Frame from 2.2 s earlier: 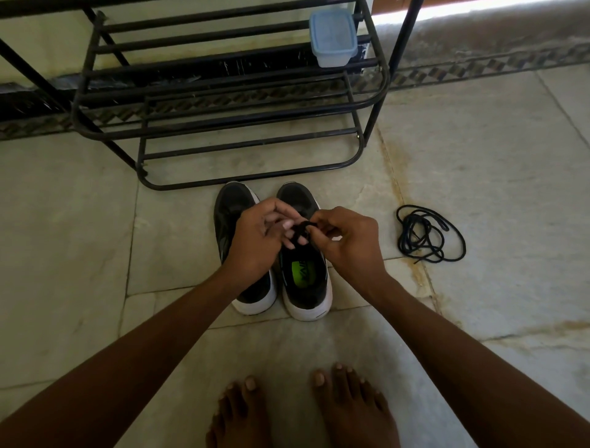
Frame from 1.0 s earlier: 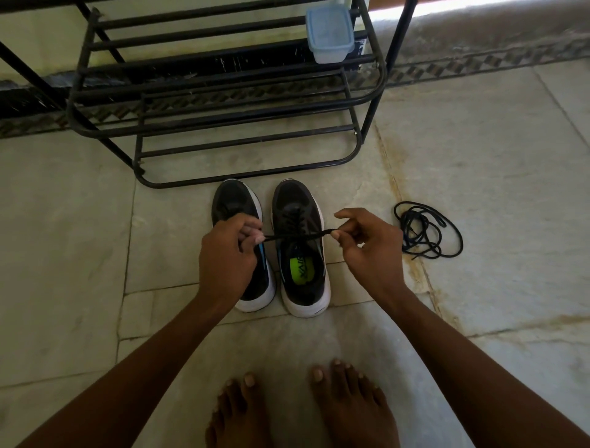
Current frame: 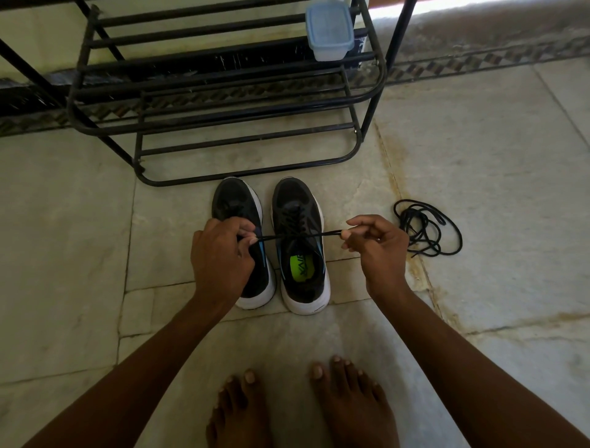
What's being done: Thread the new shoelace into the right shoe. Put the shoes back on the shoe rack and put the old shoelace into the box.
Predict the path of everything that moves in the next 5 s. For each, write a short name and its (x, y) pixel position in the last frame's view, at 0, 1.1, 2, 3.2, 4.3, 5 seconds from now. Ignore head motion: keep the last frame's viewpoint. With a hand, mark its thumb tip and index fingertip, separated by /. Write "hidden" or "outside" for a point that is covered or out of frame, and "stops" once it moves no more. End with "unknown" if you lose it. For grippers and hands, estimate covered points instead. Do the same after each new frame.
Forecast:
black sneaker with white sole: (245, 238) (245, 238) (193, 223) outside outside outside
black sneaker with white sole: (301, 247) (301, 247) (293, 217) outside outside outside
black sneaker lace: (297, 235) (298, 231) hidden outside outside outside
small white plastic box: (330, 44) (330, 44) (330, 44) (330, 44) (330, 44) (294, 140)
light blue plastic lid: (329, 25) (329, 25) (329, 25) (329, 25) (329, 25) (295, 130)
left hand: (252, 238)/(254, 229) (261, 298)/(248, 279) (199, 331)/(203, 267) outside (297, 50)/(295, 58) (268, 124)/(285, 131)
right hand: (346, 233)/(349, 225) (297, 291)/(307, 277) (291, 322)/(302, 277) outside (355, 42)/(360, 46) (319, 139)/(323, 148)

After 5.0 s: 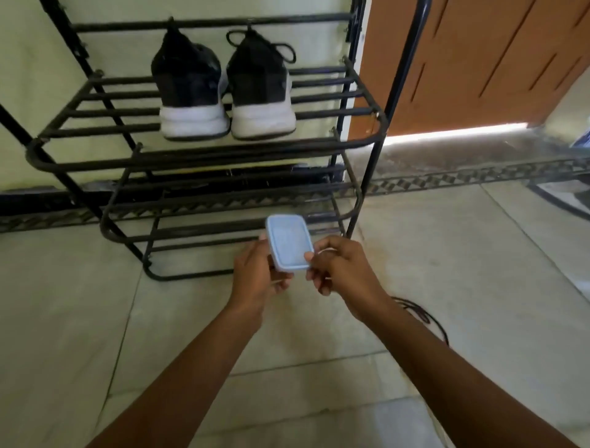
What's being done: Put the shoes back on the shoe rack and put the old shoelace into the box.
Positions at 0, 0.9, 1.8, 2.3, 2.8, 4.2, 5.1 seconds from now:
loose black shoelace: (422, 316) (422, 316) (422, 316) (422, 316) (422, 316) (381, 338) (347, 310)
small white plastic box: (289, 249) (278, 312) (272, 319) (263, 325) (276, 339) stops
light blue plastic lid: (290, 242) (283, 308) (279, 322) (274, 336) (307, 332) (324, 345) (324, 345)
left hand: (269, 238)/(282, 242) (271, 284)/(285, 290) (260, 301)/(275, 303) (265, 306)/(262, 316) (262, 324)/(260, 321) (372, 349)/(383, 311) (340, 306)/(344, 299)
right hand: (310, 252)/(313, 258) (283, 303)/(303, 294) (279, 314)/(279, 286) (287, 331)/(279, 317) (324, 364)/(312, 345) (372, 359)/(398, 325) (351, 318)/(352, 314)

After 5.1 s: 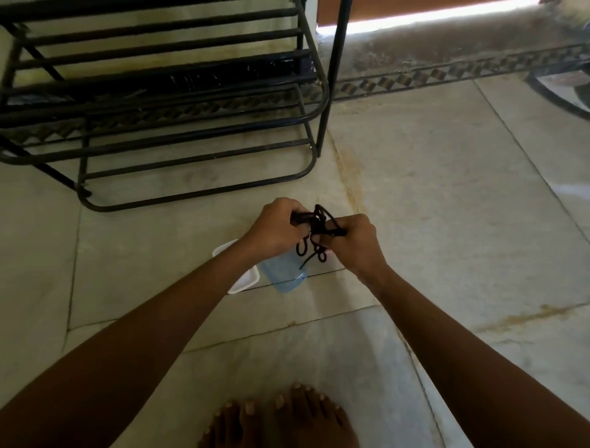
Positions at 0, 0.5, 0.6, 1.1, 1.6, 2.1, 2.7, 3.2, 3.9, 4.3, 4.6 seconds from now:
loose black shoelace: (315, 231) (217, 251) (213, 256) (209, 260) (222, 262) (230, 266) (226, 267) (228, 266) (236, 266) stops
left hand: (305, 226)/(309, 219) (215, 251)/(217, 244) (211, 258)/(213, 250) (212, 260)/(209, 251) (219, 260)/(223, 253) (229, 274)/(230, 257) (219, 262)/(213, 254) (212, 261)/(215, 254) (237, 268)/(235, 266) (232, 273)/(234, 271) (232, 271)/(227, 271)
right hand: (317, 238)/(319, 234) (227, 257)/(234, 258) (226, 261)/(233, 265) (248, 274)/(246, 263) (244, 268)/(240, 258) (253, 262)/(248, 255) (252, 268)/(249, 260) (256, 269)/(254, 265) (254, 247)/(245, 230) (240, 250)/(231, 239) (247, 255)/(245, 253)

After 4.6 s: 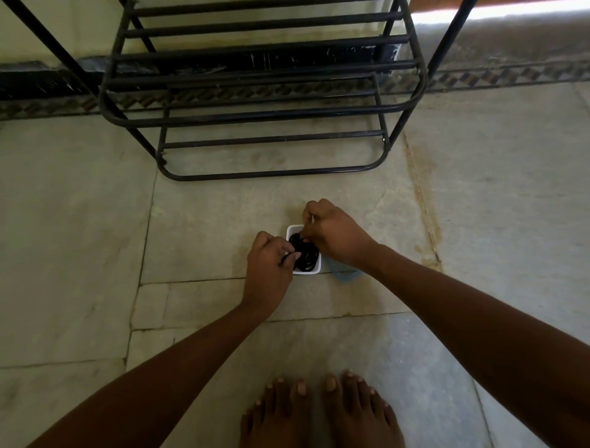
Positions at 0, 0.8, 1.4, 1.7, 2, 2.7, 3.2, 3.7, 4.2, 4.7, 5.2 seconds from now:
small white plastic box: (303, 249) (303, 249) (303, 249) (303, 249) (303, 249) (313, 255) stops
light blue plastic lid: (344, 270) (344, 270) (344, 270) (344, 270) (344, 270) (349, 246) (329, 255) (322, 255) (322, 259) (316, 261) (314, 262)
left hand: (294, 254)/(290, 253) (298, 248)/(297, 250) (284, 245)/(283, 249) (293, 271)/(291, 263) (301, 256)/(301, 254) (306, 257)/(295, 253) (295, 253)/(297, 254) (294, 246)/(293, 249) (309, 277)/(297, 249) (308, 274)/(291, 253) (309, 271)/(285, 235)
right hand: (310, 240)/(307, 238) (321, 244)/(304, 244) (313, 261)/(313, 260) (312, 259)/(309, 262) (334, 255)/(343, 239) (333, 250)/(337, 238) (308, 260)/(319, 235) (309, 259)/(318, 235) (320, 259)/(318, 227) (320, 261)/(324, 235) (320, 259)/(323, 235)

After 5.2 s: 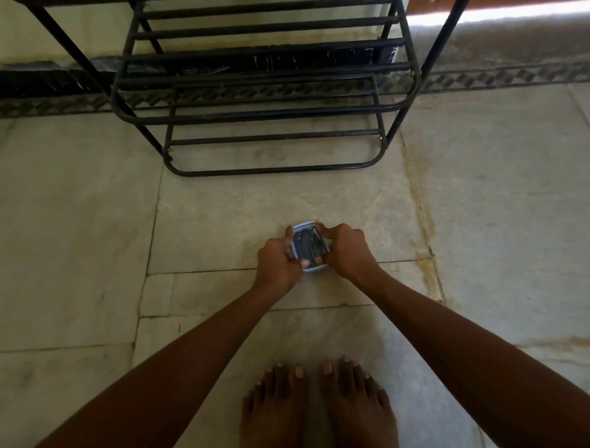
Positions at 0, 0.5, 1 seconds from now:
small white plastic box: (310, 248) (324, 217) (364, 88)
light blue plastic lid: (310, 246) (324, 214) (365, 80)
left hand: (307, 263)/(286, 228) (322, 239)/(302, 197) (371, 113)/(354, 61)
right hand: (318, 252)/(321, 229) (332, 225)/(337, 203) (382, 100)/(383, 77)

